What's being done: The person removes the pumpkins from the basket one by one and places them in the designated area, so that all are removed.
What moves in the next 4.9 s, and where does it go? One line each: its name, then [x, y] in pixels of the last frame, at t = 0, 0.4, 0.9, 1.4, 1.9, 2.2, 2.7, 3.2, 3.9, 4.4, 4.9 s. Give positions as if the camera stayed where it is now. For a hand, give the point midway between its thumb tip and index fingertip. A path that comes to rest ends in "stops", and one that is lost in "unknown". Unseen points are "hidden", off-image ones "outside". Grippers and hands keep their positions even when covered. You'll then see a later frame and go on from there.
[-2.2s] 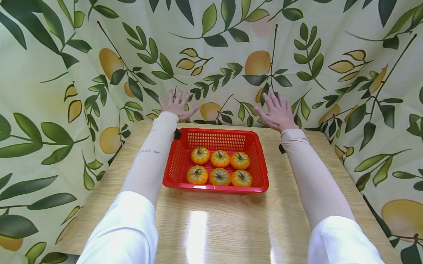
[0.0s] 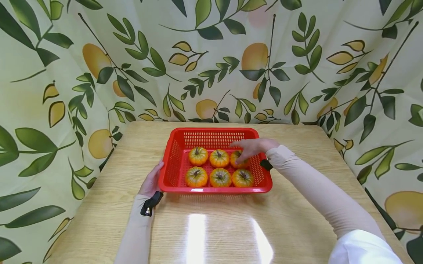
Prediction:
small orange pumpkin: [239, 159] [239, 159] [239, 158] [238, 147] [242, 137] [247, 132] [259, 129] [269, 128] [273, 134] [271, 142] [270, 147]
right hand: [234, 156] [234, 159] [235, 158] [234, 146] [239, 137] [244, 131] [255, 127] [266, 126] [270, 131] [268, 139] [267, 144]

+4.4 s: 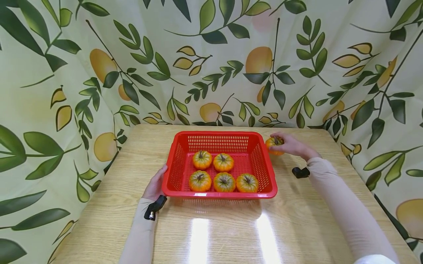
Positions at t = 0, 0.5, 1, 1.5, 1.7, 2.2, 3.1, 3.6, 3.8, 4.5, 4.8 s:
small orange pumpkin: [276, 146] [274, 151] [274, 154] stops
right hand: [273, 142] [272, 148] [271, 151] [271, 152] [271, 152] [273, 138] [243, 124] [228, 128] [224, 131] [218, 148] [218, 154]

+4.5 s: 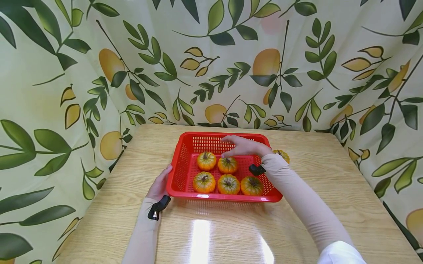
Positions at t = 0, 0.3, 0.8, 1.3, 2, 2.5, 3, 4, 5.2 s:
small orange pumpkin: [228, 164] [228, 164] [228, 164] [228, 164] [235, 147] [243, 140] [253, 138] [285, 137] [301, 146]
right hand: [223, 149] [223, 156] [222, 162] [224, 165] [232, 146] [241, 138] [250, 137] [283, 134] [304, 145]

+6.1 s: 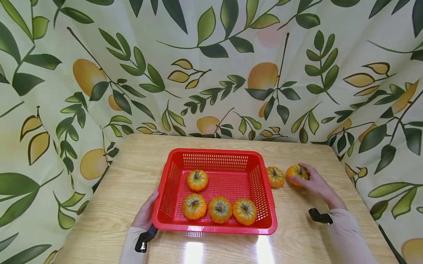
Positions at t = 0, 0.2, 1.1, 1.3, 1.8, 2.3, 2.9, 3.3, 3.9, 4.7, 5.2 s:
right hand: [299, 172] [299, 173] [301, 172] [307, 164] [298, 144] [263, 135] [227, 137] [210, 145] [193, 158] [190, 175] [191, 181]

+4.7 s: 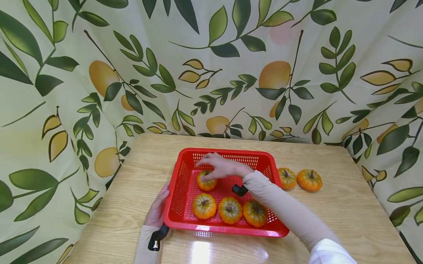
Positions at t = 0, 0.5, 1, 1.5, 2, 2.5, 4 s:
small orange pumpkin: [207, 180] [206, 180] [206, 181] [206, 182] [206, 182] [206, 181] [215, 174]
right hand: [200, 175] [201, 180] [202, 184] [201, 185] [201, 185] [201, 185] [212, 174]

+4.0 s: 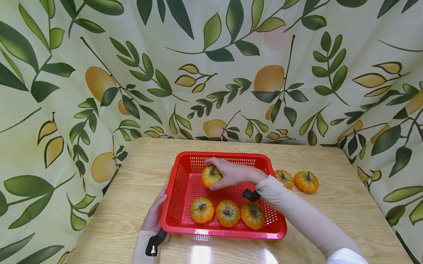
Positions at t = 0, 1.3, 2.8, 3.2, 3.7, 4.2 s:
small orange pumpkin: [212, 177] [253, 160] [291, 158] [300, 158] [315, 159] [330, 163]
right hand: [208, 177] [249, 160] [285, 158] [295, 158] [311, 158] [326, 160]

